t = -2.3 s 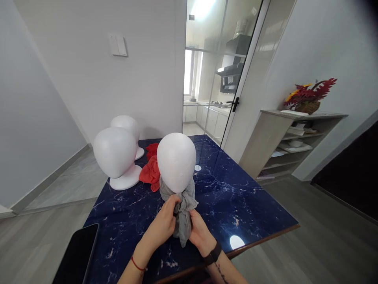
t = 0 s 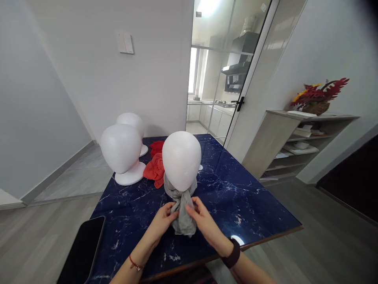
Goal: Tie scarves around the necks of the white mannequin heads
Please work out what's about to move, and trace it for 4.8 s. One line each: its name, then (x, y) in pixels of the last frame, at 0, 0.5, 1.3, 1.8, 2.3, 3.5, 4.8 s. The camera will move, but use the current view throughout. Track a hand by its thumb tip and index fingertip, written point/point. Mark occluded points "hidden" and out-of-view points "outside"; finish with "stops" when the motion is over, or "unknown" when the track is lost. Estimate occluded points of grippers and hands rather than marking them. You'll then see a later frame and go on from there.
white mannequin head: (181, 160) (181, 160) (181, 160) (180, 160) (183, 163) (197, 149) (205, 124)
gray scarf: (182, 210) (180, 211) (181, 212) (181, 212) (181, 214) (191, 197) (204, 147)
left hand: (180, 212)/(182, 208) (178, 217)/(177, 205) (161, 188)/(164, 187) (164, 192)/(166, 180) (167, 190)/(169, 185) (166, 189)/(165, 180) (168, 191)/(169, 186)
right hand: (187, 205)/(188, 203) (186, 238)/(180, 219) (200, 176)/(197, 174) (197, 182)/(193, 180) (196, 182)/(192, 182) (204, 172)/(204, 177) (210, 139)/(210, 141)

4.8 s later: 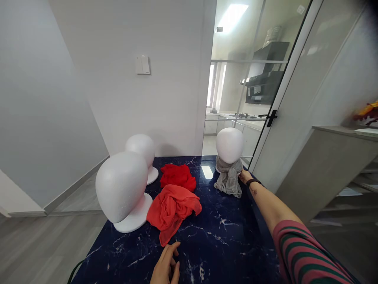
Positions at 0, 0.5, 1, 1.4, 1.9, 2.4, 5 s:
white mannequin head: (122, 189) (122, 189) (122, 189) (122, 189) (121, 187) hidden (169, 233)
coral red scarf: (172, 209) (172, 209) (172, 209) (169, 212) (193, 236) (233, 229) outside
left hand: (177, 258)/(181, 244) (178, 258)/(180, 245) (177, 260)/(181, 244) (149, 243)/(144, 236) (141, 210)/(114, 207) unknown
right hand: (237, 165)/(236, 167) (241, 164)/(243, 163) (250, 175)/(251, 174) (174, 229)/(175, 202) (198, 253)/(192, 241) (235, 234)/(237, 231) outside/(297, 283)

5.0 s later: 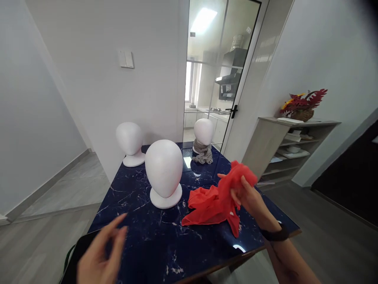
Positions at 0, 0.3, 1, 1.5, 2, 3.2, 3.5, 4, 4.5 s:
coral red scarf: (221, 200) (208, 185) (185, 181) (196, 216) (200, 224) (200, 225) (193, 226) (176, 143) (196, 186)
left hand: (126, 231)/(121, 216) (205, 215)/(196, 192) (101, 213)/(99, 212) (129, 246)/(137, 229) (123, 244)/(135, 227) (157, 239)/(162, 256) (134, 243)/(142, 255) (119, 163)/(120, 163) (136, 173)/(134, 172)
right hand: (240, 175)/(222, 177) (215, 171)/(196, 166) (269, 152)/(263, 149) (242, 202)/(244, 200) (194, 228)/(190, 227) unknown

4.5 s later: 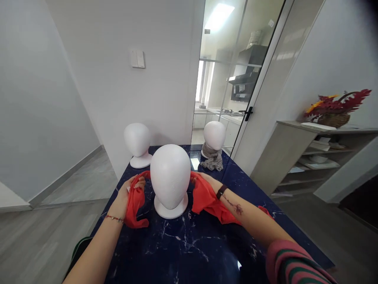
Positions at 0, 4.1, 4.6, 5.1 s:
coral red scarf: (204, 197) (153, 207) (157, 207) (160, 210)
left hand: (141, 178)/(139, 178) (163, 209)/(163, 211) (165, 210)/(162, 203) (168, 214)/(163, 205)
right hand: (191, 171)/(187, 174) (174, 140)/(176, 146) (212, 182)/(211, 180) (177, 219)/(179, 213)

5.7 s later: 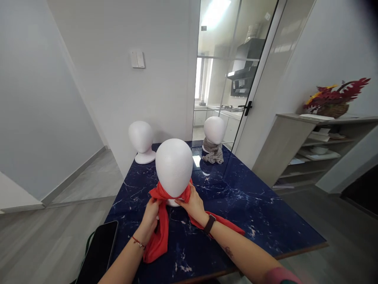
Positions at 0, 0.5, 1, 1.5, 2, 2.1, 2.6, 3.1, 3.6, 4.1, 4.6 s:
coral red scarf: (167, 197) (170, 196) (171, 198) (177, 209) (177, 219) (176, 219) (179, 212) (184, 217) (185, 219) (178, 217) (177, 211)
left hand: (164, 200)/(163, 195) (152, 161)/(152, 162) (156, 205)/(158, 206) (175, 202)/(177, 205) (171, 210)/(174, 211) (171, 212)/(173, 213) (180, 207)/(185, 210) (183, 210)/(186, 209) (179, 216)/(176, 210) (170, 220)/(175, 203) (173, 215)/(177, 209)
right hand: (178, 200)/(187, 181) (178, 201)/(188, 182) (178, 200)/(188, 182) (180, 199)/(188, 181) (182, 224)/(188, 210) (182, 226)/(184, 211) (182, 225)/(176, 218) (191, 212)/(190, 210) (194, 222)/(193, 205) (193, 236)/(187, 237) (182, 209)/(178, 208)

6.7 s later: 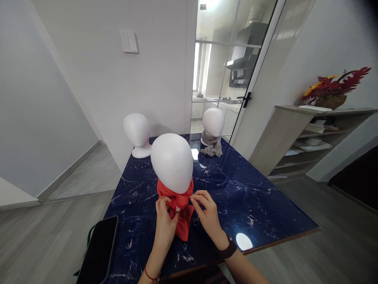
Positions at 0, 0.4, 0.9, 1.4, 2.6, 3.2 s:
left hand: (176, 208)/(171, 202) (171, 209)/(173, 205) (165, 208)/(162, 204) (175, 206)/(173, 208) stops
right hand: (195, 200)/(190, 198) (182, 214)/(178, 212) (199, 187)/(199, 190) (195, 212)/(190, 212) (187, 204)/(185, 211) (198, 198)/(196, 198)

